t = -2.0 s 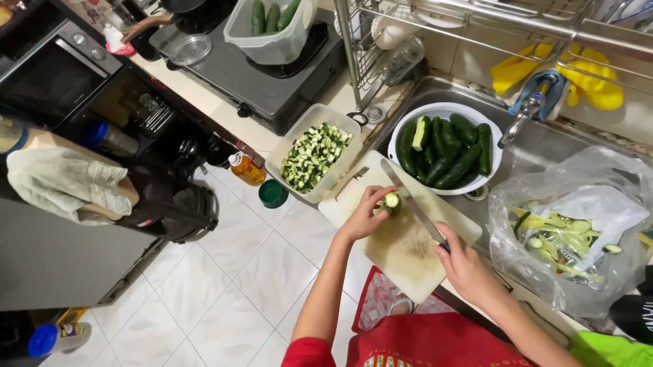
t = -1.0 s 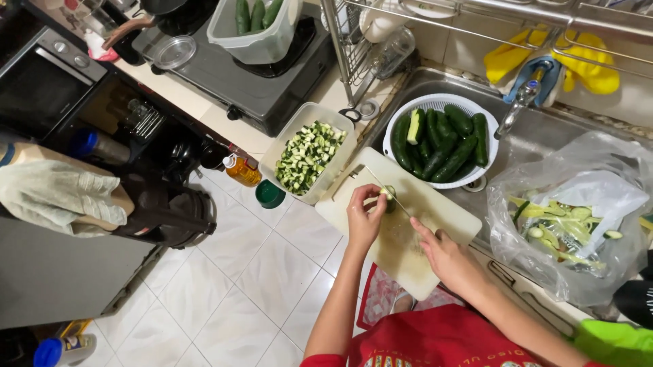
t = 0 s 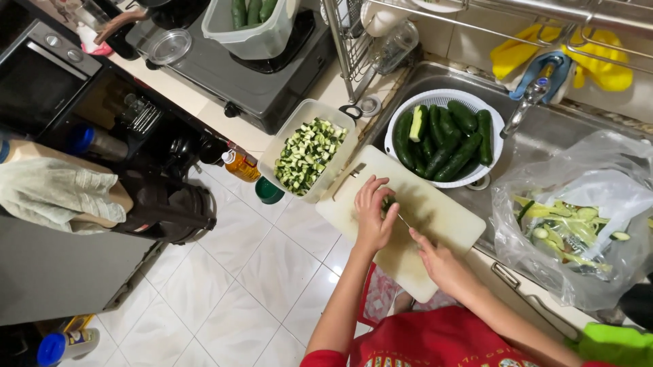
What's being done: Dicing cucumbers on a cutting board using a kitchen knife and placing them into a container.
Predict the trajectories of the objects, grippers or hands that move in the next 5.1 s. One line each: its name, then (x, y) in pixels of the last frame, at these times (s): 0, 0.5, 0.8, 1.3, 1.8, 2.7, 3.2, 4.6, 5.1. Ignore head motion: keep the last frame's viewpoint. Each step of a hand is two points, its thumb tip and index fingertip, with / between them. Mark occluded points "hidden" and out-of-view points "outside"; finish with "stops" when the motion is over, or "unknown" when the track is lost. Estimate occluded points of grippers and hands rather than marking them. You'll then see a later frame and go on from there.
large kitchen knife with black handle: (404, 221) (461, 230) (431, 214) (391, 217) (388, 216) (390, 210) (461, 262) (560, 280) (555, 273)
cucumber, cut down to a long strip: (388, 205) (391, 203) (389, 218) (383, 217) (381, 216) (379, 216) (382, 209) (570, 214) (580, 222)
left hand: (396, 203)/(393, 195) (388, 189)/(377, 176) (379, 200)/(368, 181) (385, 218)/(364, 198) (385, 219)/(364, 200) (383, 218)/(363, 195) (393, 214)/(373, 198) (560, 179)/(566, 165) (571, 186)/(574, 177)
right hand: (421, 255)/(410, 234) (487, 270)/(477, 242) (445, 258)/(444, 228) (411, 260)/(405, 233) (407, 256)/(401, 235) (408, 237)/(404, 222) (480, 299)/(479, 270) (585, 316)/(619, 312) (580, 308)/(607, 306)

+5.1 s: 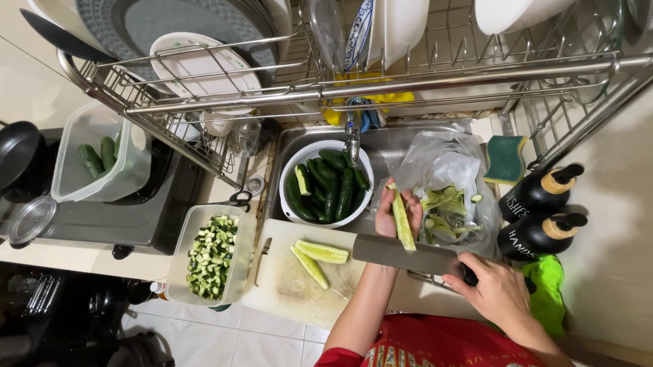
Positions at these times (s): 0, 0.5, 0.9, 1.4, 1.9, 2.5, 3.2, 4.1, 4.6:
large kitchen knife with black handle: (420, 260) (420, 249) (424, 242) (433, 224) (458, 199) (449, 193) (439, 216) (400, 260) (403, 254)
cucumber, cut down to a long strip: (401, 218) (403, 220) (407, 223) (409, 235) (387, 236) (275, 261) (283, 273) stops
long cucumber strip: (310, 267) (310, 267) (310, 267) (310, 267) (310, 267) (310, 267) (310, 234) (379, 207) (384, 213)
left hand: (394, 189)/(393, 182) (394, 191)/(403, 184) (401, 196)/(413, 184) (402, 204)/(415, 187) (393, 215)/(401, 205) (299, 258)/(278, 244) (327, 245)/(302, 209) (364, 180)/(370, 167) (371, 186)/(380, 177)
right hand: (446, 279)/(463, 266) (442, 270)/(461, 257) (443, 262)/(464, 251) (453, 246)/(469, 243) (461, 239)/(478, 228) (458, 237)/(473, 220) (454, 262)/(462, 233) (433, 281)/(443, 264) (436, 273)/(445, 260)

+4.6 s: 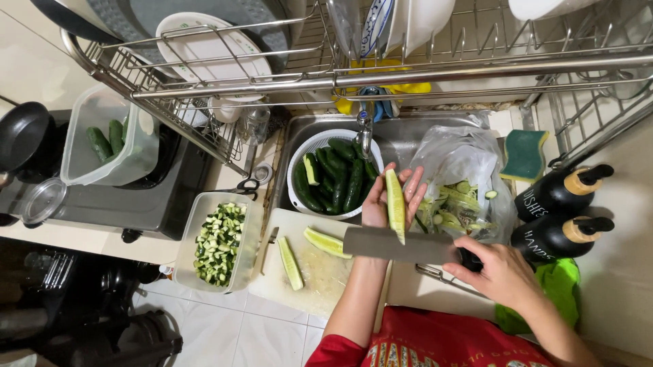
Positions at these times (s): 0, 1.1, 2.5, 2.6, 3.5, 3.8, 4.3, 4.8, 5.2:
large kitchen knife with black handle: (413, 248) (444, 210) (366, 226) (349, 232) (325, 239) (327, 239) (317, 234) (325, 241) (341, 256)
long cucumber strip: (395, 205) (410, 228) (298, 260) stops
long cucumber piece: (326, 243) (326, 243) (330, 233) (327, 234) (319, 240) (319, 236) (312, 237) (327, 249) (327, 253)
left hand: (383, 176)/(393, 168) (374, 184)/(416, 174) (322, 233)/(310, 224) (321, 235)/(308, 225) (321, 238)/(305, 231) (321, 236)/(306, 229) (315, 238)/(303, 231) (322, 241)/(313, 238) (321, 245)/(315, 240)
right hand: (448, 268)/(457, 256) (466, 233)/(477, 225) (397, 261)/(393, 249) (375, 263)/(369, 242) (354, 267)/(339, 249) (349, 265)/(335, 249) (336, 259)/(326, 246) (349, 273)/(338, 257) (368, 290)/(356, 264)

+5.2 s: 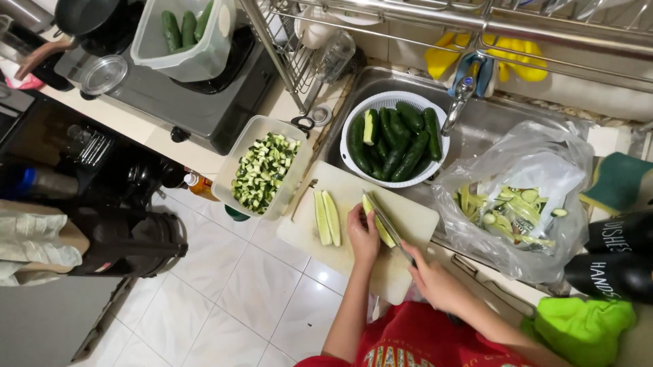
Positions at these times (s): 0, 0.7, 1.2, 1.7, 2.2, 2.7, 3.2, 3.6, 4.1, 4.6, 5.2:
large kitchen knife with black handle: (391, 228) (384, 224) (457, 248) (514, 263) (510, 261) (515, 248) (524, 244) (524, 237) (539, 219) (545, 208) (540, 195)
long cucumber piece: (379, 221) (376, 228) (440, 192) (517, 197) (515, 197) (523, 205) (530, 212) (524, 218) (503, 228) (466, 209) (345, 211)
left hand: (371, 211)/(364, 204) (364, 213)/(356, 203) (436, 170)/(437, 148) (515, 160)/(529, 150) (512, 158)/(526, 149) (499, 165)/(539, 156) (502, 169)/(542, 166) (493, 174)/(532, 176) (480, 185)/(526, 184) (475, 214)/(477, 188) (387, 211)/(375, 182)
right hand: (409, 271)/(403, 241) (405, 266)/(400, 236) (495, 280)/(504, 251) (552, 302)/(569, 279) (549, 300)/(565, 276) (548, 288)/(565, 265) (554, 282)/(570, 261) (552, 274)/(564, 256) (558, 257)/(568, 246) (549, 244)/(555, 231) (538, 247)/(545, 223)

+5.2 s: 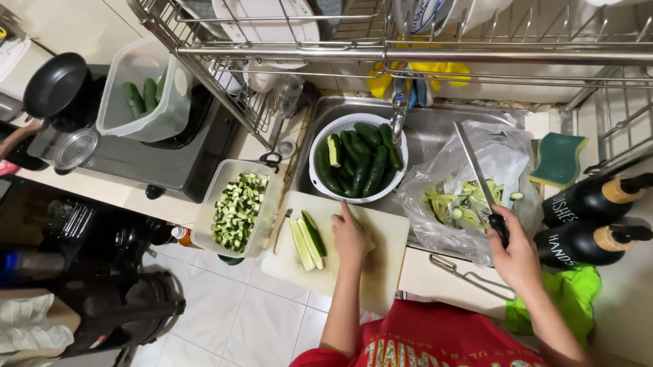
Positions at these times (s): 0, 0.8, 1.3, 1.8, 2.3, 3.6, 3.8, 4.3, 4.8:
large kitchen knife with black handle: (482, 186) (427, 248) (435, 249) (435, 246) (443, 234) (502, 201) (492, 206) (432, 205) (401, 231)
long cucumber strip: (362, 236) (421, 192) (429, 194) (442, 202) (446, 202) (412, 217) (353, 224) (278, 238) (346, 237)
left hand: (357, 227)/(341, 202) (408, 163)/(421, 153) (420, 165)/(425, 152) (434, 171)/(441, 162) (421, 172)/(447, 163) (413, 213)/(415, 194) (351, 218)/(344, 204) (285, 239)/(274, 229) (350, 230)/(328, 220)
right hand: (491, 233)/(493, 210) (466, 274)/(473, 258) (475, 277)/(484, 261) (472, 271)/(485, 258) (482, 264)/(491, 249) (503, 231)/(510, 219) (503, 226)/(505, 215) (444, 241)/(451, 233) (421, 259)/(420, 251)

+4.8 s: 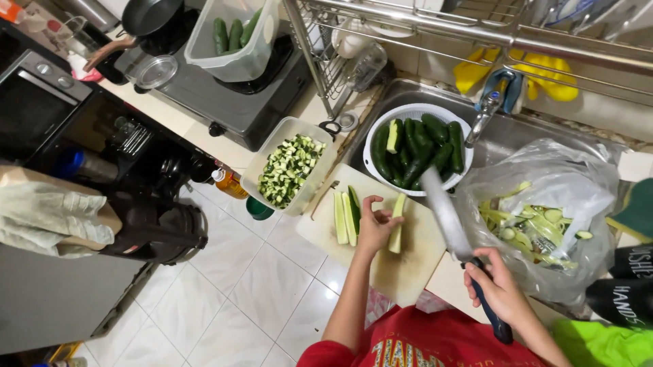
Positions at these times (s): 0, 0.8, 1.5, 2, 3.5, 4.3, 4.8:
large kitchen knife with black handle: (456, 234) (413, 266) (425, 238) (435, 228) (422, 251) (368, 236) (357, 230)
cucumber, cut down to a long strip: (340, 218) (340, 218) (340, 218) (340, 218) (340, 210) (365, 235) (366, 237)
long cucumber strip: (397, 223) (389, 229) (382, 234) (382, 233) (396, 229) stops
left hand: (401, 218)/(382, 202) (335, 212)/(344, 197) (382, 231)/(375, 209) (381, 228)/(372, 209) (347, 219)/(337, 208) (362, 241)/(345, 220) (361, 242)/(345, 222)
right hand: (470, 268)/(470, 260) (435, 289)/(431, 283) (436, 271)/(439, 265) (445, 269)/(449, 258) (435, 284)/(437, 275) (386, 277)/(380, 245) (378, 271)/(367, 246)

